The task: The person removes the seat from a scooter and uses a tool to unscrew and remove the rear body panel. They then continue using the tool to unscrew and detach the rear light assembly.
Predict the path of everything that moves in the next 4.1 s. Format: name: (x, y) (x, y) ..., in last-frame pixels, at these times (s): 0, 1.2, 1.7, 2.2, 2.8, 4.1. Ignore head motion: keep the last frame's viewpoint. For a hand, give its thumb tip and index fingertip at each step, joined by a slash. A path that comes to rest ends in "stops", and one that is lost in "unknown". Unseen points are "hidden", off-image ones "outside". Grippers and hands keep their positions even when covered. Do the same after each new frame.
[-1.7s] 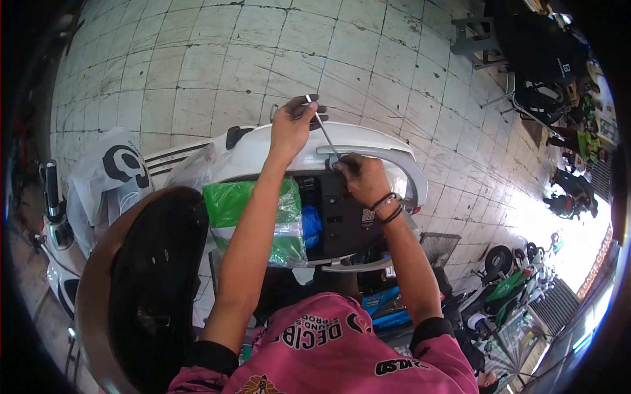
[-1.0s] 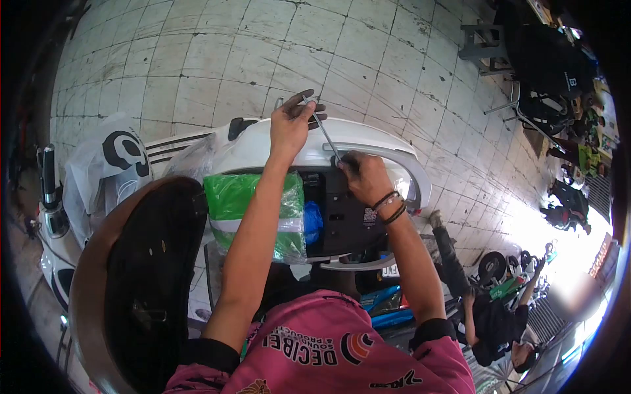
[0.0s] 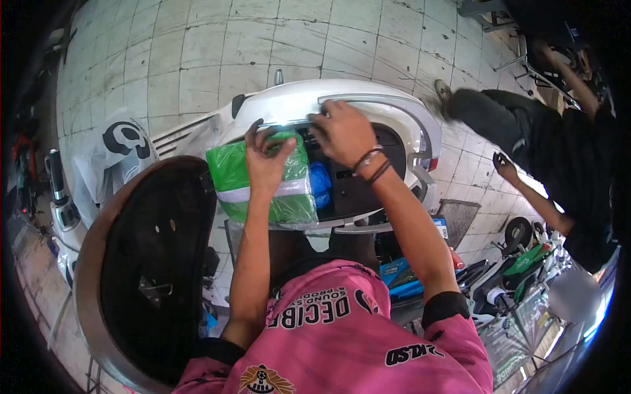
silver L-shaped hex key: (294, 122) (345, 143) (364, 115) hidden hidden (313, 147)
left hand: (284, 135)/(265, 120) (273, 142)/(248, 129) (273, 143)/(249, 131) (272, 147)/(260, 127) (273, 144)/(264, 125) (296, 150)/(292, 145)
right hand: (316, 126)/(319, 116) (348, 164)/(360, 148) (384, 121)/(382, 115) (359, 119)/(359, 114) (368, 122)/(357, 111) (330, 123)/(332, 121)

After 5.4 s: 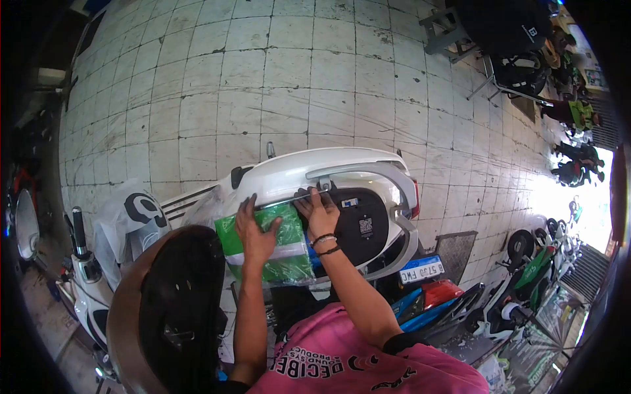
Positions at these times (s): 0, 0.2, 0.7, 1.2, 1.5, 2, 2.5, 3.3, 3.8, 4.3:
silver L-shaped hex key: (284, 201) (280, 202) (322, 220) (331, 188) (331, 188) (338, 185) (335, 185) (332, 191) (340, 195) (331, 198)
right hand: (314, 187)/(311, 187) (314, 187)/(309, 187) (317, 209)/(319, 213) (339, 195)/(337, 185) (335, 194)/(337, 187) (347, 181)/(354, 176) (348, 181)/(355, 177) (334, 192)/(345, 185) (339, 201)/(354, 199) (336, 210)/(347, 204)

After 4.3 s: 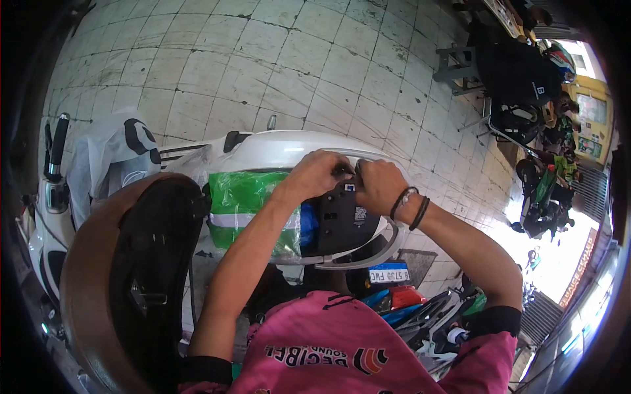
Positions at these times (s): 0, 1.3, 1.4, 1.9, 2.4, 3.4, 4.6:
silver L-shaped hex key: (353, 172) (353, 169) (348, 171) (356, 176) (346, 168) (339, 170) hidden
right hand: (358, 184)/(367, 182) (359, 172)/(367, 172) (360, 181)/(365, 171) (361, 181)/(372, 192) (361, 175)/(359, 170) (350, 190)/(344, 183) (355, 180)/(364, 167)

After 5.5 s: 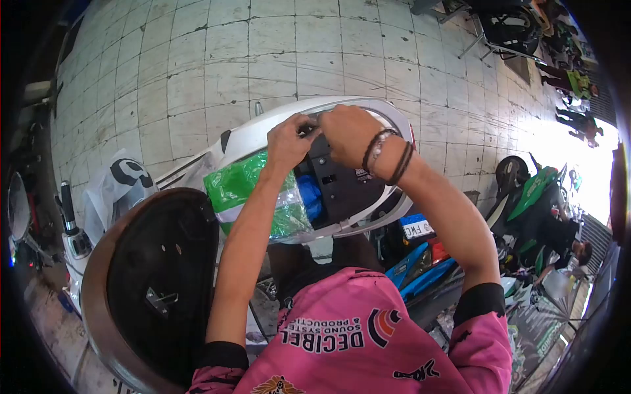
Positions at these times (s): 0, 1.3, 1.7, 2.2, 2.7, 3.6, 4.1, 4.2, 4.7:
left hand: (318, 128)/(312, 119) (316, 131)/(314, 120) (314, 128)/(310, 119) (314, 128)/(313, 119) (316, 131)/(312, 119) (322, 127)/(316, 118) (311, 132)/(312, 118) (307, 130)/(310, 117) (304, 132)/(308, 117)
right hand: (335, 137)/(335, 136) (312, 140)/(329, 134) (316, 137)/(335, 132) (318, 116)/(310, 104) (324, 130)/(315, 120) (323, 127)/(321, 122) (306, 137)/(311, 121) (316, 125)/(318, 111) (320, 131)/(315, 116)

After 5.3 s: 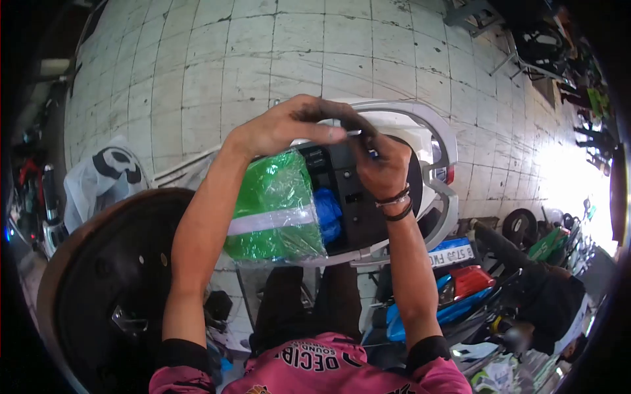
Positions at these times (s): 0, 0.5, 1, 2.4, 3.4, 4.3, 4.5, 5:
silver L-shaped hex key: (353, 133) (368, 115) (360, 111) (355, 94) (363, 135) (356, 106) (348, 117) (356, 132)
left hand: (341, 132)/(363, 122) (381, 120)/(355, 108) (364, 123)/(359, 108) (369, 92)/(337, 112) (354, 130)/(351, 120) (350, 128)/(349, 114) (353, 131)/(345, 118) (344, 134)/(351, 117)

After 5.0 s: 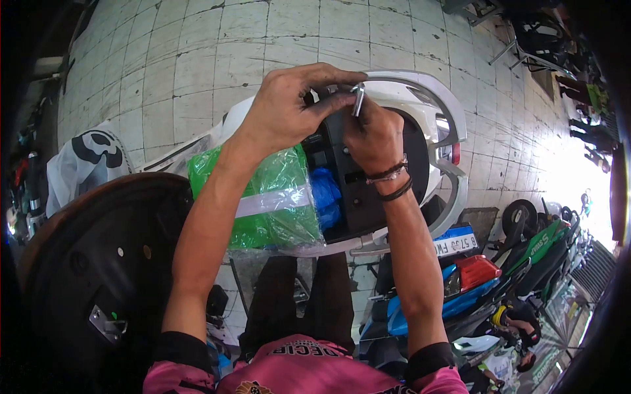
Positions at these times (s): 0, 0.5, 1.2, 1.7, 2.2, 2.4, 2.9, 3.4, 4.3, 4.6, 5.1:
silver L-shaped hex key: (359, 98) (353, 92) (363, 72) (361, 54) (453, 110) (443, 160) (393, 231) (380, 242) (384, 239) (383, 231) (383, 231)
small silver bolt: hidden hidden hidden hidden (344, 101) (345, 107) (347, 123) (350, 138) stops
left hand: (346, 98)/(353, 79) (357, 92)/(345, 80) (354, 96)/(348, 79) (337, 102)/(334, 88) (348, 98)/(342, 92) (356, 110)/(355, 101) (358, 157)/(368, 143) (364, 245)/(358, 235) (372, 245)/(366, 238) (371, 241)/(364, 237) (374, 240)/(365, 236)
right hand: (348, 105)/(347, 92) (346, 104)/(346, 93) (348, 100)/(347, 90) (356, 83)/(359, 73) (432, 121)/(438, 112) (432, 169)/(434, 160) (406, 241)/(403, 232) (397, 241)/(400, 233) (400, 236)/(403, 229) (396, 226)/(401, 219) (395, 229)/(405, 205)

